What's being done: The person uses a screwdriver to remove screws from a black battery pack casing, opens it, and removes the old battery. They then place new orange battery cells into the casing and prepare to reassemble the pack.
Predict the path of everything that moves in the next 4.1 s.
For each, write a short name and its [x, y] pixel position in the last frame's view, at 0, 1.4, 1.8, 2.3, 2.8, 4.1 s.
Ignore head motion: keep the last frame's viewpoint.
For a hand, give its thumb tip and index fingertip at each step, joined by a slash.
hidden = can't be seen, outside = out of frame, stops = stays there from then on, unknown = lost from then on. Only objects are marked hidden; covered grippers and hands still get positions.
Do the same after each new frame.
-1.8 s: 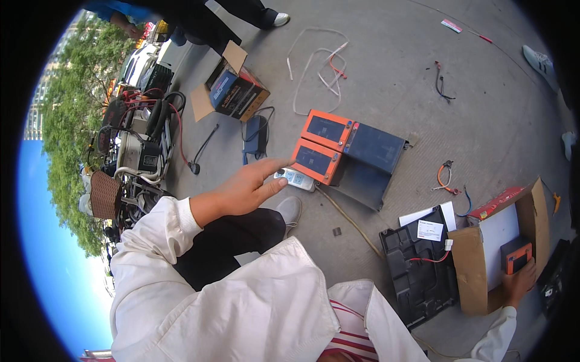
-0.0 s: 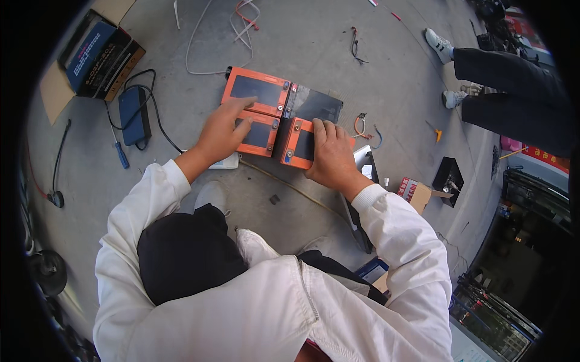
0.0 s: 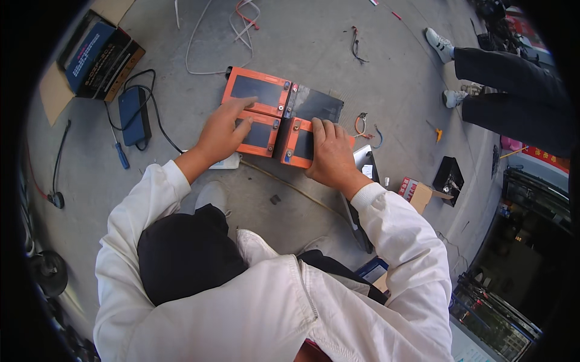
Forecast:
orange battery cell: [313, 145] [299, 144] [302, 144] stops
brown cardboard box with red side: [415, 195] [415, 195] [415, 195] [415, 195] [411, 219] [425, 232]
left hand: [248, 119]/[253, 100] [270, 158]/[296, 114] [267, 163]/[290, 115] [250, 169]/[276, 142] [238, 119]/[251, 92] [182, 69]/[167, 51]
right hand: [313, 160]/[315, 120] [293, 150]/[300, 121] [294, 155]/[306, 123] [307, 176]/[311, 149] [393, 228]/[413, 226] [372, 193]/[378, 179]

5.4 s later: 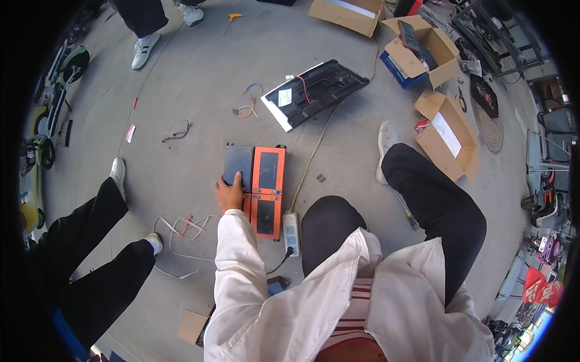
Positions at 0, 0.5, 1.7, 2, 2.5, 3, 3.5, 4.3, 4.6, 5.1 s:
orange battery cell: [268, 170] [268, 170] [268, 170] [268, 170] [271, 170] [287, 179] [299, 176] stops
black battery casing with orange cells: [254, 188] [254, 188] [254, 188] [254, 188] [259, 187] [267, 191] [273, 190] stops
black casing lid with red wire: [314, 93] [314, 93] [314, 93] [314, 93] [314, 93] [314, 93] [314, 93] [319, 89] [332, 89] [378, 135]
left hand: [239, 173]/[221, 177] [232, 178]/[210, 182] [231, 196]/[221, 200] [230, 209]/[226, 212] [231, 210]/[227, 223] [230, 205]/[223, 218] [238, 216]/[226, 222] [328, 228]/[316, 217] [331, 202]/[322, 194] [354, 131]/[350, 136]
right hand: [443, 268]/[445, 266] [440, 200]/[441, 196] [378, 153]/[374, 148] [299, 149]/[294, 133] [273, 151]/[284, 141] [296, 163]/[307, 156] [385, 155]/[385, 152] [330, 86]/[328, 95] [351, 103]/[353, 108] [397, 154]/[400, 161]

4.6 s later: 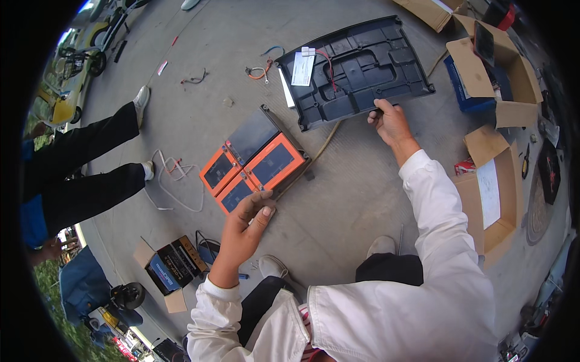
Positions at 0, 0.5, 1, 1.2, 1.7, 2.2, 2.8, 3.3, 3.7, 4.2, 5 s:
black casing lid with red wire: [353, 72] [390, 152] [389, 181] [390, 186] [365, 173] [370, 173] [380, 168] [370, 177] [376, 169] stops
left hand: [268, 210]/[269, 194] [346, 132]/[347, 139] [328, 183]/[330, 188] [342, 202]/[345, 191] [327, 205]/[327, 204] [330, 173]/[330, 176] [337, 194]/[342, 193] [325, 212]/[334, 208] [338, 194]/[352, 198] [340, 192]/[349, 199] [346, 205]/[349, 208]
right hand: [375, 99]/[375, 105] [406, 188]/[406, 199] [417, 186]/[410, 193] [405, 170]/[407, 184] [370, 163]/[385, 163] [379, 206]/[387, 177] [401, 196]/[399, 178] [398, 199]/[393, 181] [403, 195]/[399, 178] stops

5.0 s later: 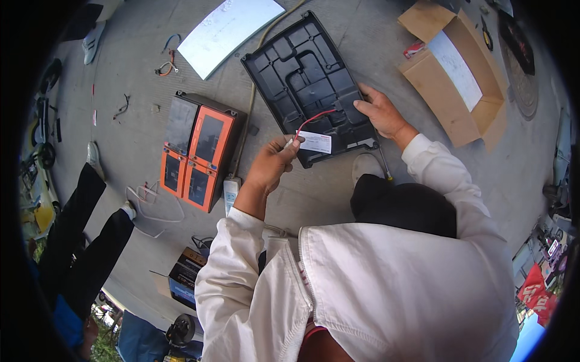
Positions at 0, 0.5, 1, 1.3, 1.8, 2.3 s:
black casing lid with red wire: [308, 89] [304, 95] [290, 109] [301, 99] [304, 80] [304, 84]
left hand: [296, 141]/[303, 143] [298, 146]/[301, 149] [269, 111]/[276, 112] [284, 123]/[285, 124] [310, 139]/[307, 140] [311, 138]/[317, 141]
right hand: [355, 103]/[345, 85] [353, 104]/[342, 89] [344, 121]/[334, 103] [351, 102]/[345, 98] [353, 87]/[354, 90] [348, 90]/[350, 91]

